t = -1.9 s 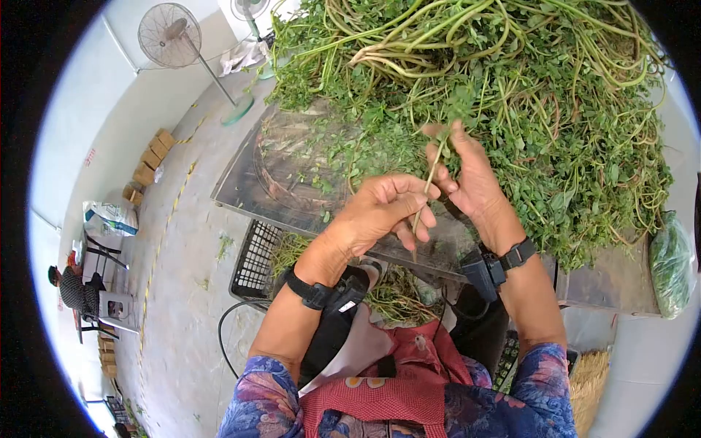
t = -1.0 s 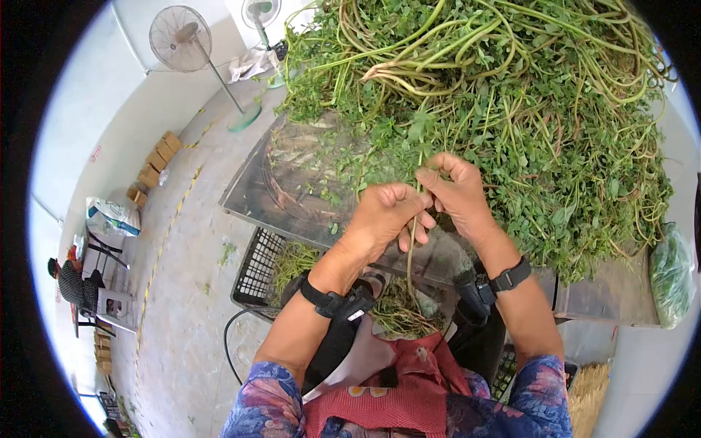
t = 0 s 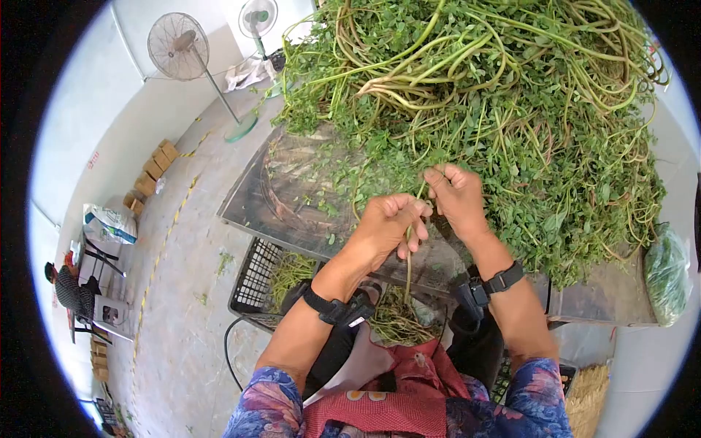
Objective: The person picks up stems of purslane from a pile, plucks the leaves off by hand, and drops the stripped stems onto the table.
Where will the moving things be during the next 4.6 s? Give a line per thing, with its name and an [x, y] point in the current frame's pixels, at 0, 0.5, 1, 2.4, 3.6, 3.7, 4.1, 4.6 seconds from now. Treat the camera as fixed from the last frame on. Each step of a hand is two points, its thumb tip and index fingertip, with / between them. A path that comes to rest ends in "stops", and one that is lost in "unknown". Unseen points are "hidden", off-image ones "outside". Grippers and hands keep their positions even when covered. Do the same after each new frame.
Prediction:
straight pale green purslane stem: [411, 230] [405, 234] [404, 237] [399, 229] [398, 219] [398, 217] [335, 178] [339, 199]
handful of plucked purslane leaves: hidden hidden hidden hidden hidden [431, 191] [441, 184] [454, 176]
left hand: [423, 204]/[428, 214] [417, 209]/[424, 219] [419, 219]/[426, 230] [414, 202]/[421, 214] [401, 199]/[412, 209] [403, 201]/[414, 209] [344, 168]/[352, 165] [352, 181]/[342, 183]
right hand: [427, 171]/[426, 181] [448, 155]/[428, 157] [461, 152]/[461, 163] [425, 169]/[427, 182] [422, 177]/[415, 182] [411, 190]/[407, 191] [450, 156]/[448, 165] [443, 159]/[441, 169]

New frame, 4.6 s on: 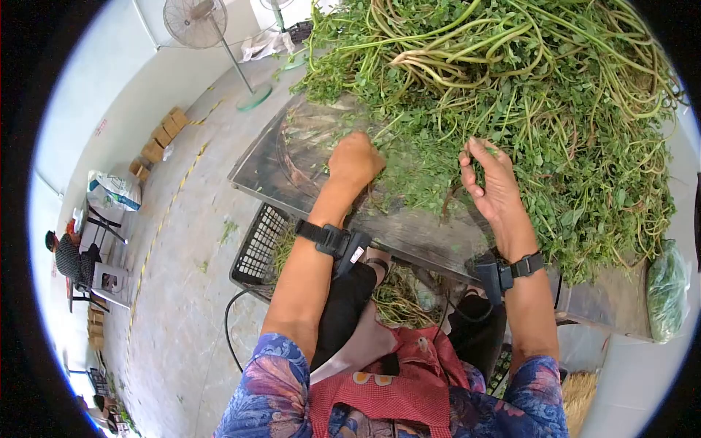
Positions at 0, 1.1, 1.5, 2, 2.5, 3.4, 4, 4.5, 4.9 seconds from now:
straight pale green purslane stem: [358, 170] [397, 165] [391, 153] [383, 139] [411, 159] [431, 165] [417, 166] stops
long curving green purslane stem: hidden [433, 209] [431, 210] [415, 191] [430, 193] [422, 212] [422, 210] [428, 208] [430, 208]
left hand: [373, 153]/[363, 154] [434, 154]/[430, 162] [403, 161]/[381, 164] [406, 134]/[405, 143] [444, 150]/[442, 160] [454, 168]/[449, 176] [442, 157]/[442, 167] [440, 159]/[441, 166] [444, 164]/[445, 170]
right hand: [473, 139]/[470, 148] [452, 145]/[450, 153] [464, 143]/[467, 148] [456, 150]/[442, 146] [467, 140]/[454, 143] [463, 138]/[477, 141] [466, 143]/[447, 138] [483, 136]/[474, 145] [451, 147]/[452, 140]

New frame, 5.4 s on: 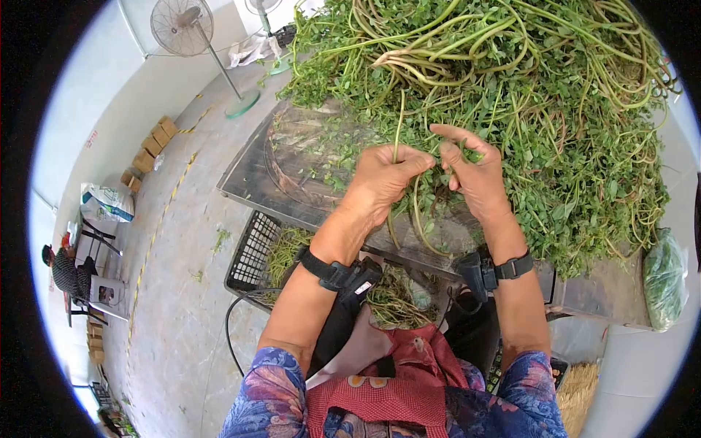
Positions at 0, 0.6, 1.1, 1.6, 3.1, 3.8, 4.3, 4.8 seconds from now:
straight pale green purslane stem: [394, 164] [388, 162] [380, 158] [389, 165] [370, 150] [388, 162] [377, 154] [403, 164]
long curving green purslane stem: [416, 199] [412, 194] [423, 187] [420, 195] [407, 158] [425, 160] [408, 151] [426, 170]
handful of plucked purslane leaves: [468, 154] [461, 168] [454, 163] [482, 142] [451, 160] [461, 170] [471, 162] [469, 169]
left hand: [429, 159]/[430, 164] [422, 148]/[424, 152] [417, 143]/[422, 152] [428, 167]/[427, 172] [399, 138]/[402, 137] [423, 163]/[427, 169] [406, 153]/[408, 166] [444, 177]/[442, 174]
right hand: [445, 141]/[438, 136] [453, 138]/[444, 149] [428, 153]/[429, 147] [463, 133]/[462, 145] [423, 157]/[424, 163] [440, 148]/[432, 135] [462, 139]/[455, 144] [461, 144]/[451, 146]

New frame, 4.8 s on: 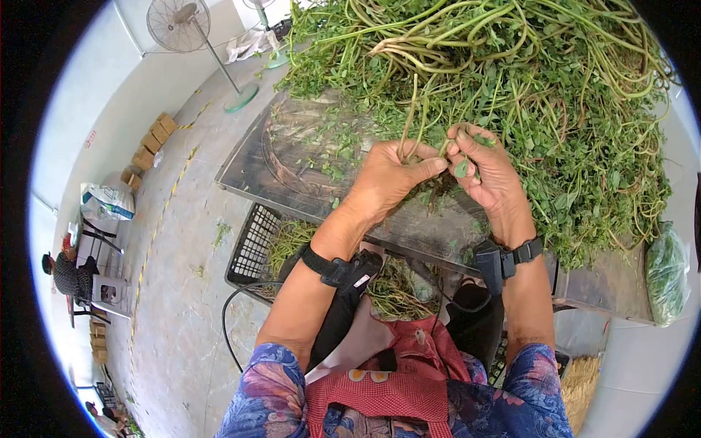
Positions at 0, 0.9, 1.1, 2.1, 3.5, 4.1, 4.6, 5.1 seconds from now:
straight pale green purslane stem: [401, 151] [389, 146] [359, 142] [352, 148] [337, 145] hidden hidden hidden
long curving green purslane stem: [425, 157] [404, 138] [371, 133] [357, 133] [336, 128] hidden hidden hidden
arched brownish purslane stem: [438, 190] [438, 190] [438, 190] [438, 190] [438, 190] [438, 190] [438, 190] [443, 153]
handful of plucked purslane leaves: [469, 155] [462, 154] [476, 162] [436, 152] [418, 177] [502, 142] [517, 138] [501, 144]
left hand: [443, 164]/[441, 161] [424, 147]/[425, 156] [396, 131]/[402, 140] [383, 122]/[385, 132] [342, 107]/[353, 112] [245, 241]/[242, 241] [421, 161]/[412, 154] [430, 145]/[426, 150]
right hand: [461, 130]/[451, 133] [443, 137]/[442, 145] [474, 133]/[464, 140] [412, 154]/[411, 144] [395, 188]/[389, 184] [512, 111]/[501, 110] [526, 116]/[516, 112] [506, 117]/[498, 115]

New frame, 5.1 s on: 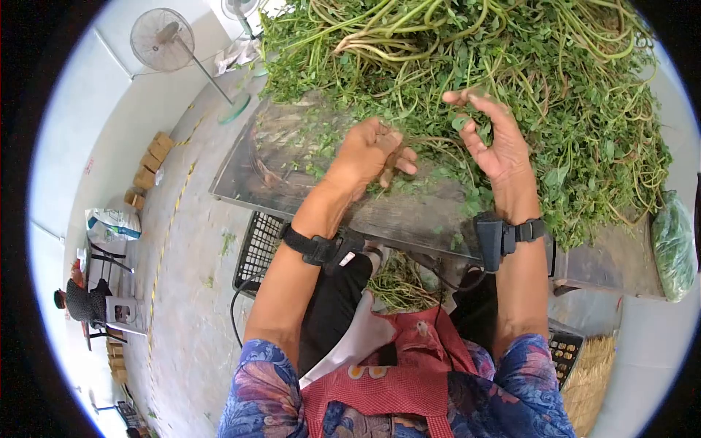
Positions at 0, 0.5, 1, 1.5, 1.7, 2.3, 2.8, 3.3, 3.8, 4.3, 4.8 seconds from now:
arched brownish purslane stem: [407, 140] [387, 139] [391, 151] [354, 118] [355, 124] [381, 147] [380, 144] [375, 150] [364, 161] [351, 156] [339, 148]
handful of plucked purslane leaves: [473, 124] [448, 134] [424, 148] [456, 131] [444, 131] [424, 149] [454, 126] [430, 139] [423, 150] stops
left hand: [402, 134]/[400, 140] [387, 146]/[383, 122] [392, 160]/[396, 134] [350, 137]/[357, 132] [356, 142]/[366, 137] [386, 148]/[389, 159] [382, 150]/[390, 159] [380, 147]/[390, 156] [386, 139]/[389, 164] [366, 134]/[377, 147] [352, 127]/[365, 132]
right hand: [475, 95]/[467, 94] [424, 129]/[417, 127] [398, 149]/[407, 149] [437, 117]/[432, 122] [421, 127]/[412, 124] [405, 156]/[406, 147] [431, 114]/[429, 114] [407, 142]/[413, 136] [399, 154]/[401, 148] [404, 157]/[406, 152] [400, 153]/[402, 147]

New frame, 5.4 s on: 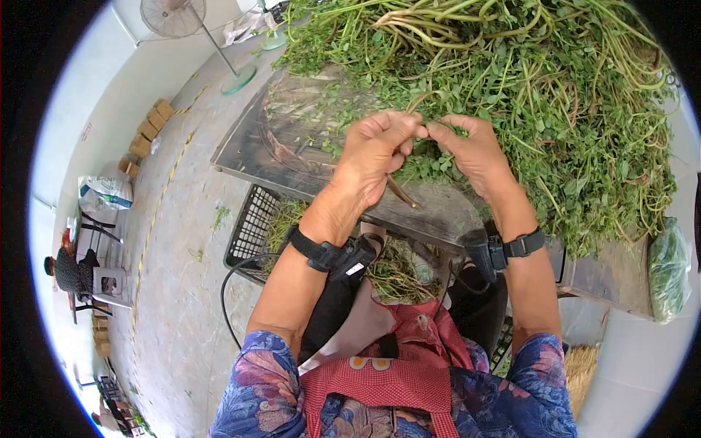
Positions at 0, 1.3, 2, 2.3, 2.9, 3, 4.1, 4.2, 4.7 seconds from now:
arched brownish purslane stem: [394, 137] [387, 133] [376, 123] [379, 125] [364, 127] [366, 126] [399, 148] [401, 149] [401, 140]
handful of plucked purslane leaves: [459, 134] [462, 147] [464, 141] [460, 135] [557, 159] [555, 153] [470, 148] [484, 134] [517, 122]
left hand: [411, 117]/[416, 122] [406, 117]/[410, 122] [388, 105]/[393, 110] [393, 108]/[398, 114] [377, 94]/[396, 105] [377, 95]/[397, 107] [425, 124]/[435, 135] [429, 129]/[434, 138] [420, 121]/[433, 129]
right hand: [430, 124]/[428, 133] [449, 133]/[439, 130] [451, 123]/[440, 125] [436, 135]/[431, 138] [564, 130]/[554, 128] [555, 133]/[546, 131] [446, 142]/[446, 131] [463, 120]/[464, 112] [494, 102]/[483, 104]

